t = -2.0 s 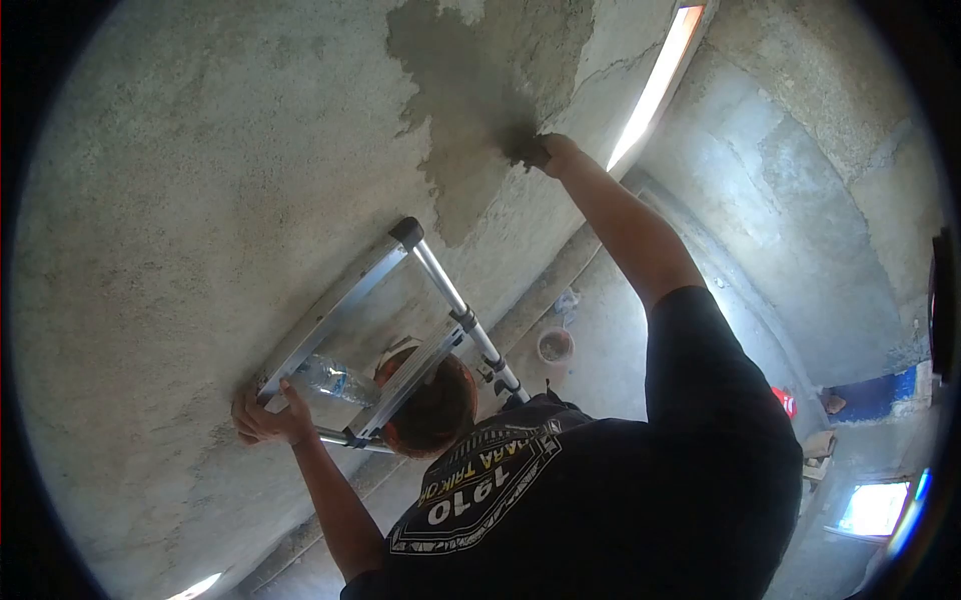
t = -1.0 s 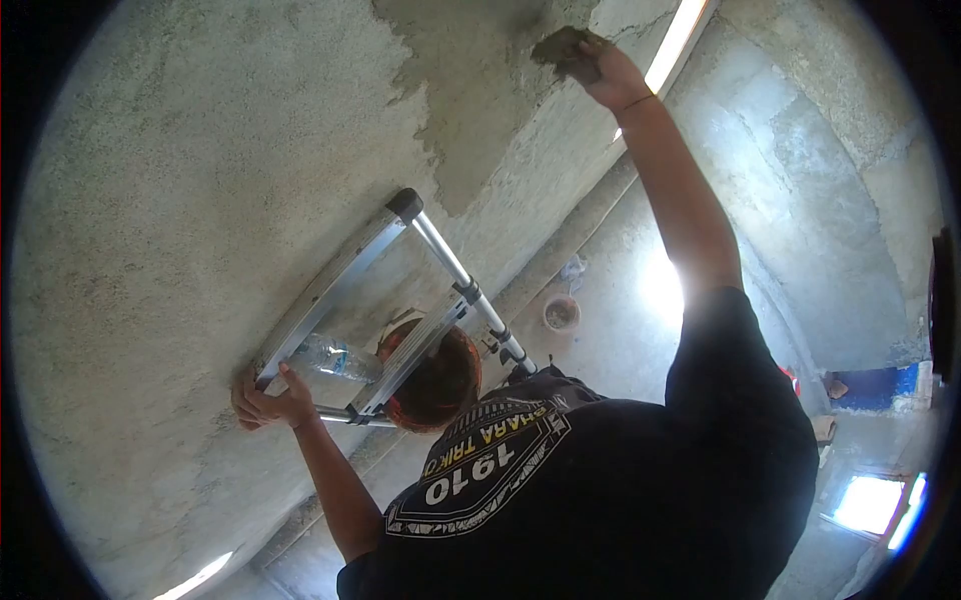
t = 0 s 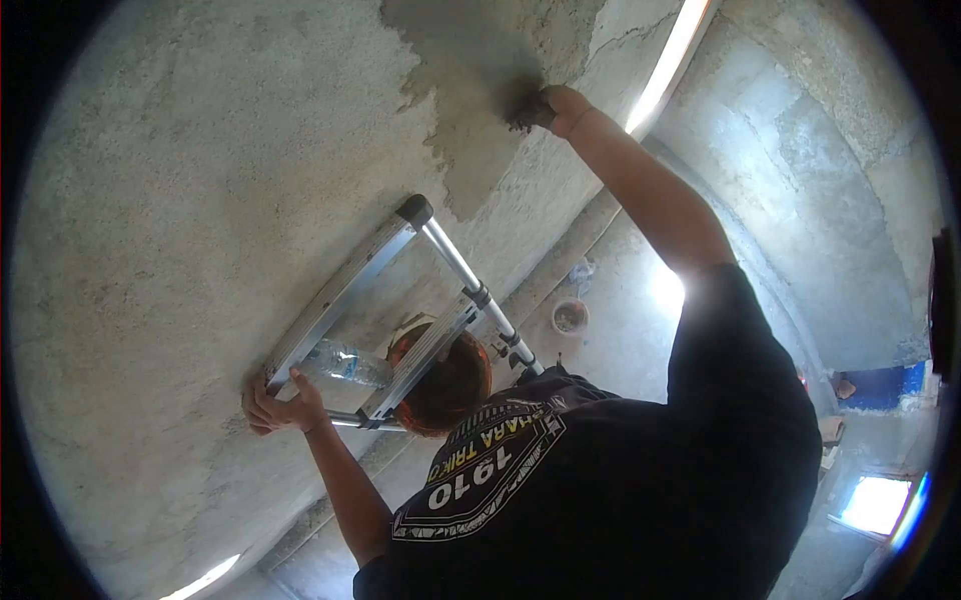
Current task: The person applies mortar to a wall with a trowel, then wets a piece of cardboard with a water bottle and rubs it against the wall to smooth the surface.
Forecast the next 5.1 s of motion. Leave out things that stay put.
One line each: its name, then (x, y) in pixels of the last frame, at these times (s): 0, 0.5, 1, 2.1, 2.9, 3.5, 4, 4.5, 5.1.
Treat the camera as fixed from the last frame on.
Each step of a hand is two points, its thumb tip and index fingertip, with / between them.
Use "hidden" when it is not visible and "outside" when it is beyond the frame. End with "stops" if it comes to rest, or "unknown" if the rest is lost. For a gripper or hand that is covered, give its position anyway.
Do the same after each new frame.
brown cardboard piece: (532, 111) (547, 126) (571, 78) (541, 146) (563, 93) (564, 120) (572, 113) (563, 43) (564, 53)
right hand: (539, 93)/(528, 91) (548, 108)/(533, 108) (580, 68)/(562, 62) (551, 125)/(546, 123) (573, 82)/(560, 80) (569, 96)/(560, 96) (574, 92)/(563, 91) (566, 19)/(553, 20) (570, 31)/(554, 33)

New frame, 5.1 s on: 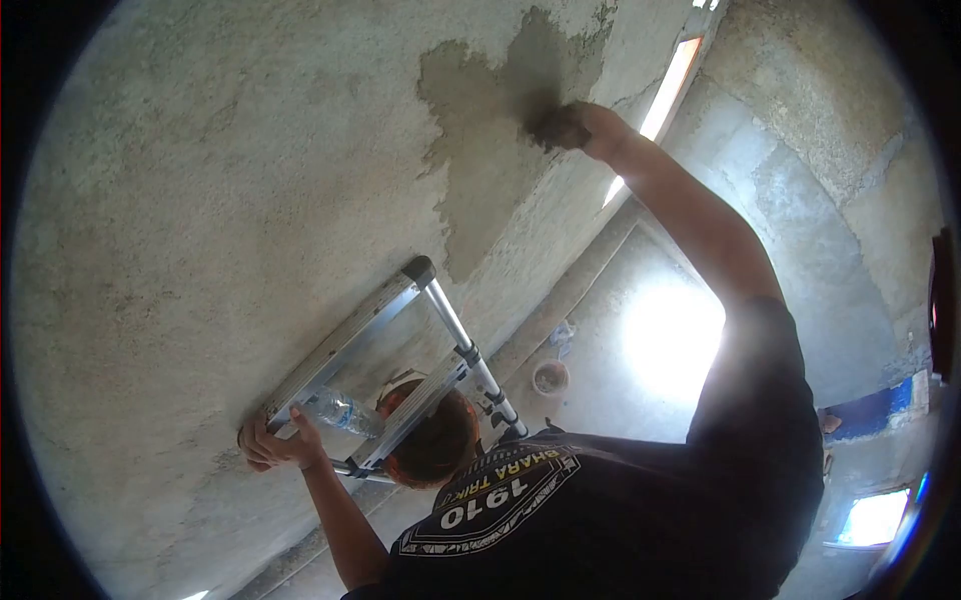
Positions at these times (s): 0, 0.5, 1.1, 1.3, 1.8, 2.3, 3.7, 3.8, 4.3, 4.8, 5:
brown cardboard piece: (560, 127) (565, 120) (556, 101) (570, 80) (562, 83) (557, 85) (590, 38) (584, 81) (596, 16) outside (634, 76)
right hand: (567, 106)/(553, 107) (569, 95)/(557, 96) (564, 88)/(549, 84) (577, 69)/(560, 65) (569, 64)/(552, 64) (561, 68)/(547, 69) (592, 30)/(569, 27) (581, 66)/(565, 63) (587, 22)/(570, 25) outside (651, 68)/(636, 57)

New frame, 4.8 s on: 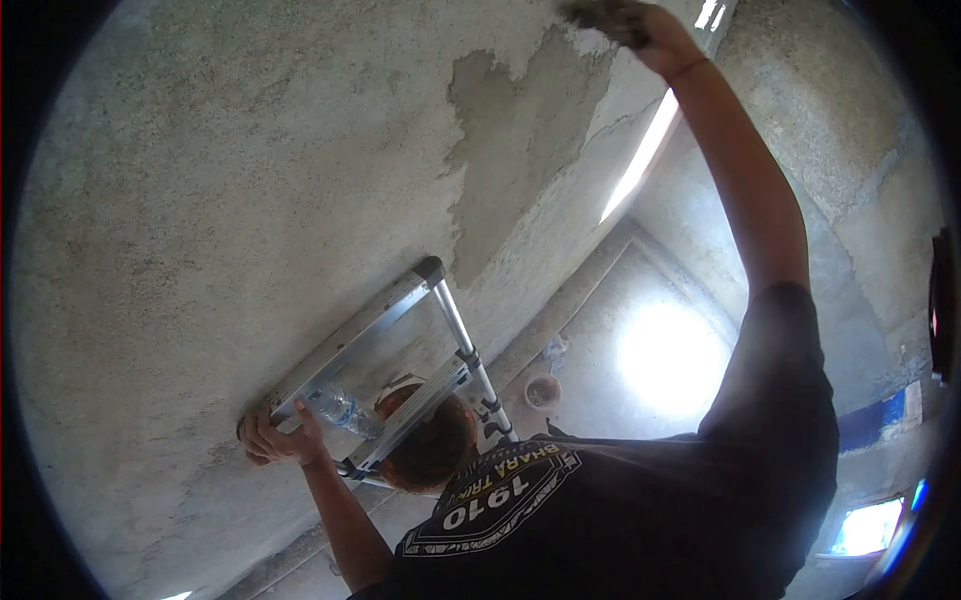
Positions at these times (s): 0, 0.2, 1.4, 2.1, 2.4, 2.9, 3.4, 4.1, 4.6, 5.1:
brown cardboard piece: (607, 19) (641, 94) (593, 153) (575, 109) (609, 110) (598, 84) (596, 80) (598, 114) (562, 62) (569, 59)
right hand: (615, 14)/(597, 9) (657, 87)/(643, 76) (585, 148)/(594, 142) (566, 115)/(575, 108) (594, 119)/(604, 112) (592, 100)/(602, 90) (591, 92)/(599, 85) (589, 129)/(600, 123) (573, 88)/(582, 82) (563, 81)/(580, 68)

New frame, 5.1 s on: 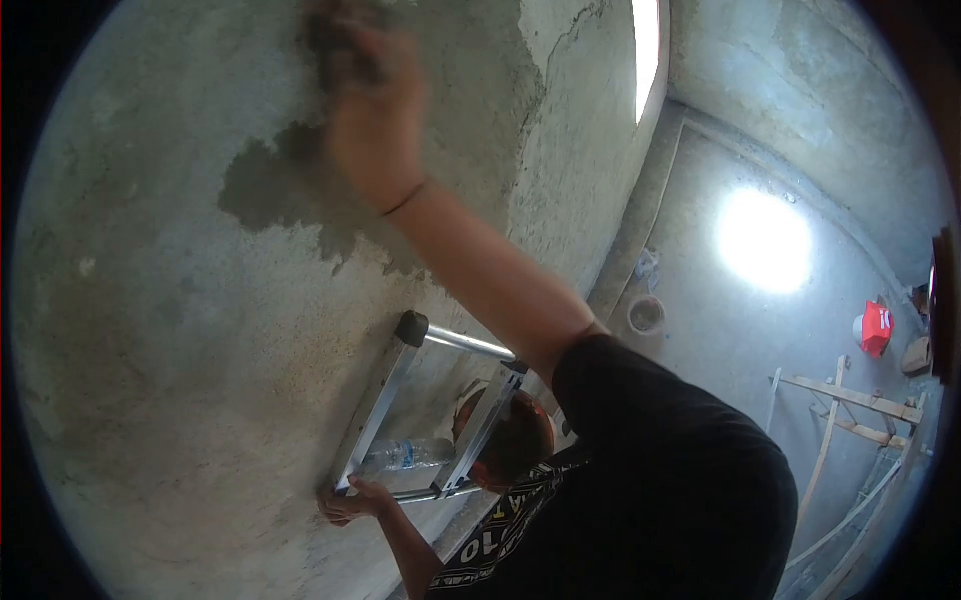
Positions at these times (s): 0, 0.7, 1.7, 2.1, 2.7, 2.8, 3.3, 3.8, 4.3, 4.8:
brown cardboard piece: (348, 45) (470, 109) (484, 328) (456, 367) (444, 357) (442, 360) (445, 357) (449, 355) (532, 340) (528, 324)
clear plastic water bottle: (407, 454) (407, 454) (407, 454) (407, 454) (407, 454) (407, 454) (401, 451) (419, 426) (453, 404) (459, 383)
left hand: (350, 479)/(322, 490) (350, 477)/(322, 487) (349, 474)/(324, 483) (345, 473)/(327, 482) (349, 471)/(327, 486) (355, 474)/(330, 493) (416, 452)/(381, 462) (428, 457)/(405, 412) (448, 438)/(462, 385) (458, 412)/(453, 353)
right hand: (369, 74)/(374, 41) (477, 137)/(486, 119) (497, 307)/(472, 308) (459, 356)/(440, 347) (445, 355)/(443, 345) (441, 358)/(437, 348) (444, 359)/(442, 346) (443, 360)/(440, 350) (544, 333)/(524, 315) (539, 328)/(527, 294)

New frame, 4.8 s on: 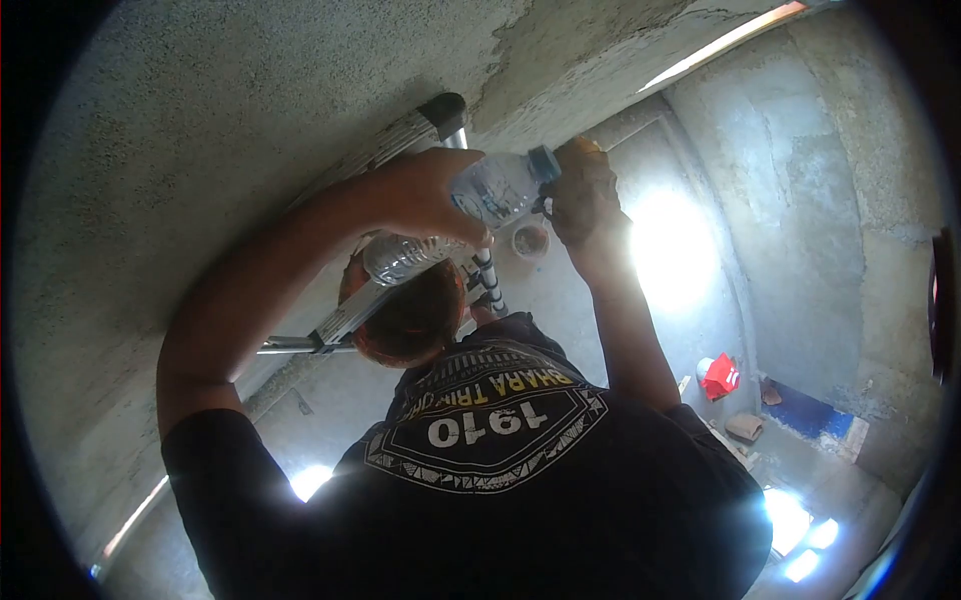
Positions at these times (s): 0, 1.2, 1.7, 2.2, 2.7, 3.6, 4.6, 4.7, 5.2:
brown cardboard piece: (580, 186) (562, 179) (572, 190) (550, 202) (553, 221) (545, 203) (562, 211) (567, 206) (579, 236)
clear plastic water bottle: (463, 210) (475, 198) (486, 192) (476, 196) (481, 207) (471, 225) (472, 218) (468, 213) (472, 209)
left hand: (476, 244)/(476, 172) (481, 219)/(527, 162) (492, 234)/(527, 160) (473, 195)/(518, 165) (480, 211)/(520, 174) (478, 243)/(536, 191) (483, 235)/(528, 190) stops
right hand: (597, 197)/(593, 159) (598, 199)/(587, 171) (585, 209)/(586, 188) (541, 210)/(571, 178) (577, 210)/(581, 191) (540, 222)/(547, 205) (574, 212)/(565, 210) (589, 211)/(584, 205) (645, 229)/(622, 215)

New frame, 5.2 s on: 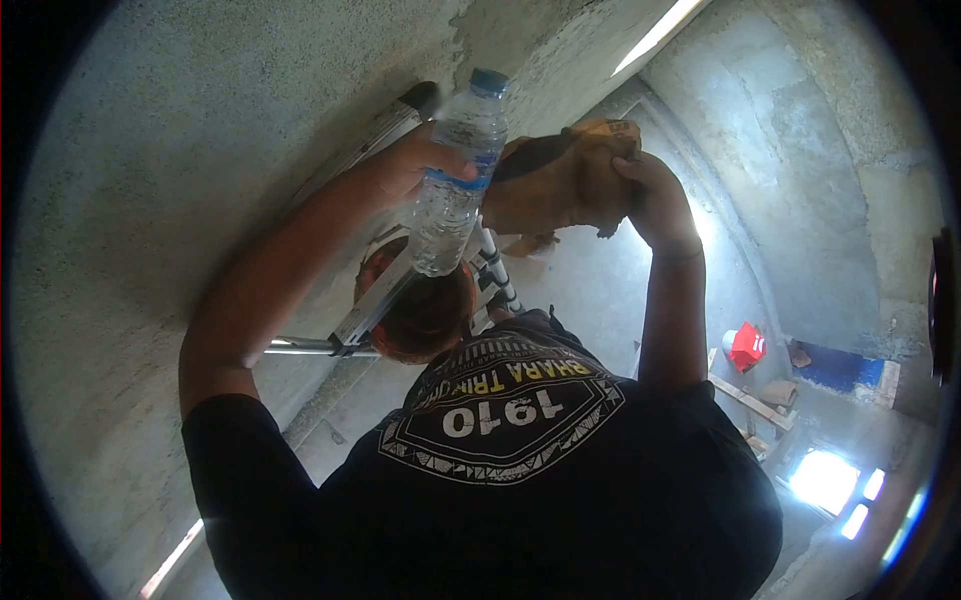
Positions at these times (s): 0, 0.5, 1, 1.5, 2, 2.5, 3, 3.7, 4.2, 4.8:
brown cardboard piece: (562, 181) (578, 152) (528, 150) (533, 142) (570, 117) (603, 118) (670, 130) (572, 135) (579, 131) (596, 143)
clear plastic water bottle: (458, 171) (460, 158) (454, 165) (449, 155) (466, 182) (470, 187) (472, 178) (474, 190) (480, 187) (484, 193)
left hand: (468, 175)/(501, 143) (472, 172)/(490, 128) (447, 141)/(490, 128) (443, 130)/(488, 114) (471, 190)/(511, 152) (481, 200)/(507, 162) (485, 190)/(506, 150) (483, 208)/(513, 164) (491, 203)/(515, 169) (492, 219)/(509, 175)
right hand: (620, 162)/(597, 156) (610, 150)/(596, 140) (539, 145)/(540, 130) (525, 155)/(527, 133) (574, 118)/(575, 96) (610, 114)/(603, 92) (681, 119)/(677, 108) (580, 133)/(577, 110) (584, 129)/(590, 108) (604, 144)/(607, 120)

